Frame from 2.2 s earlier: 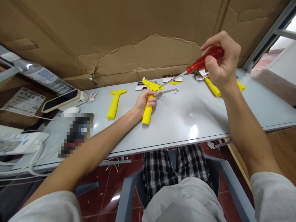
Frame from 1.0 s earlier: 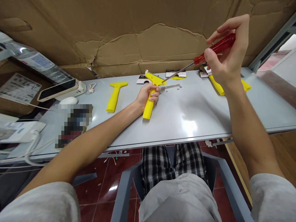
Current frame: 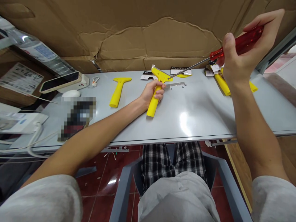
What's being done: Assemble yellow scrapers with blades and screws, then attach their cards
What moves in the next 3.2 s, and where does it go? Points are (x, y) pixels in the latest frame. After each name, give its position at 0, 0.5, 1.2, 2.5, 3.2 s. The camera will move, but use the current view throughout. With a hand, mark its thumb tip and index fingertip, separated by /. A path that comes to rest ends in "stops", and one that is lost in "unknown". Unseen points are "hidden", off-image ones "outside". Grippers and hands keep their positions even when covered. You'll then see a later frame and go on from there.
red-handled screwdriver: (216, 55) (215, 56) (213, 56) (214, 57) (210, 56)
right hand: (229, 31)/(239, 33) (226, 35)/(238, 30) (227, 43)/(236, 31) (228, 31)/(236, 42) (221, 44)/(227, 31)

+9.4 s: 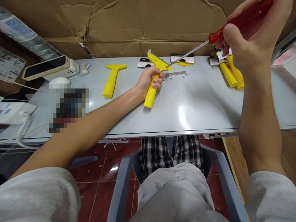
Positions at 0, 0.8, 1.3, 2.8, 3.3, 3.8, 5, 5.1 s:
red-handled screwdriver: (217, 38) (218, 40) (217, 39) (218, 40) (217, 40) (214, 46) (197, 60) (196, 63)
right hand: (226, 31)/outside (226, 24)/outside (226, 22)/outside (229, 24)/(235, 6) (223, 35)/(232, 10) (213, 48)/(226, 35) (196, 61)/(206, 56) (195, 68)/(203, 59)

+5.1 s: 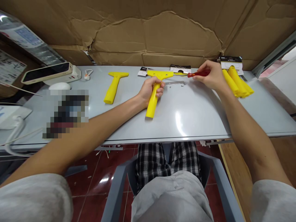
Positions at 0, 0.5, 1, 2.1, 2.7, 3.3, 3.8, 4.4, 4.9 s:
yellow scraper with blade: (156, 91) (156, 91) (157, 90) (158, 87) (160, 88) (160, 91) (161, 94) stops
red-handled screwdriver: (193, 75) (189, 80) (201, 81) stops
left hand: (163, 79)/(158, 81) (163, 79)/(159, 81) (163, 77)/(160, 80) (160, 73)/(162, 78) (168, 75)/(163, 76) (170, 83)/(164, 76) (172, 86)/(166, 81) (173, 84)/(165, 80) (172, 84)/(165, 79)
right hand: (192, 79)/(199, 72) (190, 81)/(189, 77) (174, 88)/(173, 90) (187, 79)/(188, 80) (186, 80)/(188, 79) (183, 78)/(187, 79) (172, 79)/(177, 80) (171, 83)/(174, 82) (169, 82)/(172, 81)

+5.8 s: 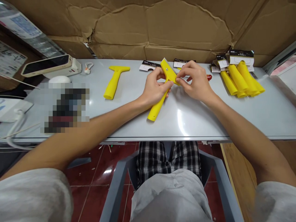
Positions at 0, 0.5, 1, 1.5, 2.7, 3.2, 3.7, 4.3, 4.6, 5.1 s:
yellow scraper with blade: (163, 90) (163, 90) (162, 87) (157, 83) (157, 78) (160, 78) (162, 77) (167, 87) (166, 87) (169, 88)
small metal screw: (186, 82) (186, 82) (186, 82) (186, 82) (186, 82) (185, 83) (187, 83) (188, 83) (189, 82) (190, 74)
left hand: (178, 82)/(169, 75) (180, 82)/(169, 77) (176, 80)/(168, 74) (169, 81)/(166, 73) (163, 80)/(163, 64) (163, 81)/(169, 75) (164, 83)/(172, 75) (174, 79)/(171, 72) (174, 78)/(170, 73) (177, 80)/(175, 76)
right hand: (174, 80)/(176, 80) (174, 79)/(180, 72) (183, 65)/(186, 70) (188, 74)/(194, 74) (186, 83)/(184, 81) (187, 83)/(183, 84) (188, 84)/(186, 84) (189, 86)/(186, 85) (187, 85)/(187, 85) (187, 77)/(187, 77)

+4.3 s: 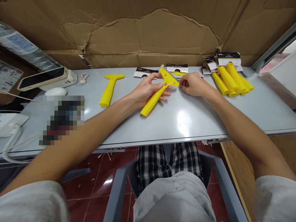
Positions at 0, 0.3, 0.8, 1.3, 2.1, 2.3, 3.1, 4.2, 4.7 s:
yellow scraper with blade: (161, 91) (160, 91) (163, 92) (163, 96) (165, 99) stops
small metal screw: (180, 86) (181, 85) (180, 78) (170, 81) (167, 81) stops
left hand: (167, 83)/(164, 77) (167, 82)/(162, 78) (170, 84)/(168, 80) (171, 85)/(167, 82) (172, 88)/(171, 83) (170, 88)/(170, 83) (172, 88)/(170, 84) (173, 89)/(170, 85) (170, 87)/(168, 84)
right hand: (182, 88)/(180, 87) (181, 88)/(181, 88) (180, 80)/(180, 80) (168, 78)/(172, 79) (167, 81)/(169, 80) (167, 81)/(169, 81) (166, 81)/(170, 82) (166, 81)/(171, 82) (181, 70)/(186, 73)

